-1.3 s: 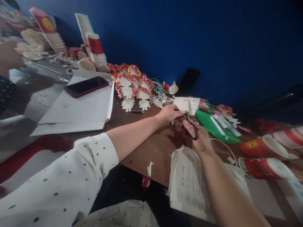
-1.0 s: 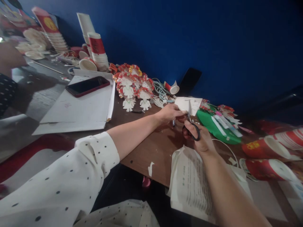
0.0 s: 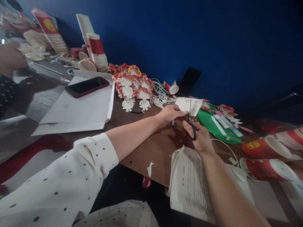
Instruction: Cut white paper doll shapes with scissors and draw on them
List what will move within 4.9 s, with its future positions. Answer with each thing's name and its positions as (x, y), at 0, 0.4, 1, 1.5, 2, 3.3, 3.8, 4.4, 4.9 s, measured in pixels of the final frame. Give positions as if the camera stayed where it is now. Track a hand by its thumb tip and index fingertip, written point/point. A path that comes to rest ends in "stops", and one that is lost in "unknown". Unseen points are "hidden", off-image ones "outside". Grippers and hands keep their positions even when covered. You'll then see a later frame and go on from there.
black-handled scissors: (190, 121) (190, 121) (191, 121) (190, 120) (191, 121) (208, 120) (186, 125) (187, 123) (187, 122)
white paper piece with doll outline: (189, 105) (188, 106) (188, 105) (187, 105) (188, 105) (188, 107) (180, 95) (186, 101) (189, 106)
left hand: (188, 112)/(183, 114) (188, 112)/(182, 114) (188, 111)/(183, 113) (187, 110)/(182, 113) (187, 110)/(181, 112) (185, 112)/(183, 113) (180, 102)/(176, 105) (182, 106)/(179, 109) (186, 110)/(182, 112)
right hand: (183, 122)/(185, 132) (184, 122)/(187, 132) (184, 122)/(186, 132) (185, 121)/(185, 132) (186, 122)/(182, 129) (196, 116)/(200, 115) (178, 126)/(180, 126) (181, 124)/(181, 126) (182, 124)/(181, 126)

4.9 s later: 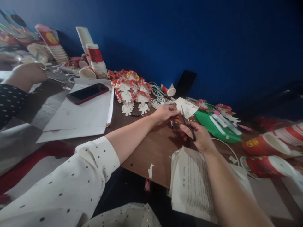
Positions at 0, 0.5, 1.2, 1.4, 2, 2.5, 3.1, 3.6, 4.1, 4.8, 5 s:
black-handled scissors: (185, 123) (187, 123) (186, 122) (186, 121) (186, 123) (188, 123) (188, 123) (205, 119) (208, 119) stops
white paper piece with doll outline: (186, 107) (186, 107) (186, 107) (186, 107) (188, 106) (189, 105) (182, 102) (190, 114) (193, 113) stops
left hand: (183, 112)/(180, 113) (181, 112)/(179, 113) (181, 112)/(180, 113) (182, 111)/(180, 113) (182, 108)/(179, 111) (181, 109)/(179, 110) (176, 105)/(173, 105) (184, 117)/(182, 117) (188, 117)/(184, 119) stops
right hand: (180, 126)/(180, 127) (182, 125)/(180, 128) (180, 125)/(183, 133) (180, 125)/(182, 132) (180, 124)/(181, 131) (186, 123)/(180, 125) (180, 126)/(179, 126) (191, 120)/(194, 117) (194, 119)/(197, 115) (194, 118)/(198, 119) (193, 118)/(197, 120)

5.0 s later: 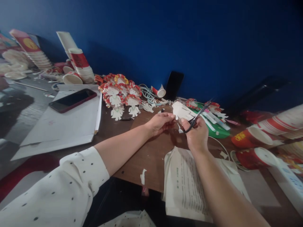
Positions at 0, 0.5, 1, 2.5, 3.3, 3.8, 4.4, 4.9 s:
black-handled scissors: (196, 117) (179, 122) (175, 126) stops
white paper piece with doll outline: (183, 112) (170, 106) (170, 103) (178, 108) (177, 110) stops
left hand: (176, 116)/(174, 117) (167, 108)/(164, 108) (165, 105)/(163, 107) (172, 111)/(169, 112) stops
right hand: (182, 118)/(187, 119) (174, 123)/(174, 122) (170, 128)/(169, 130) (172, 124)/(175, 133) (171, 125)/(173, 133) (172, 125)/(175, 133) (171, 126)/(176, 134) (170, 126)/(172, 132)

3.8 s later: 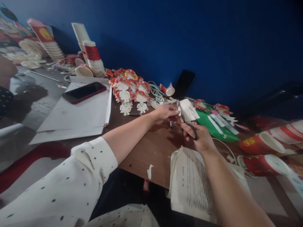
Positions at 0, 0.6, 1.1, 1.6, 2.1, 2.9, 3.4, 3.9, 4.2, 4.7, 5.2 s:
right hand: (181, 124)/(183, 133) (180, 125)/(184, 134) (179, 125)/(180, 132) (177, 126)/(178, 131) (176, 125)/(183, 127) (176, 127)/(181, 120) (182, 122)/(179, 125) (181, 125)/(180, 129) (181, 124)/(181, 130) (182, 124)/(181, 129) (182, 124)/(179, 127)

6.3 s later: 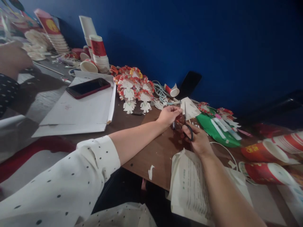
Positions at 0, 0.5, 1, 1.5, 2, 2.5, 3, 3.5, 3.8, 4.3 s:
right hand: (182, 126)/(179, 121) (182, 126)/(179, 121) (184, 126)/(179, 125) (184, 127)/(182, 131) (184, 126)/(183, 132) stops

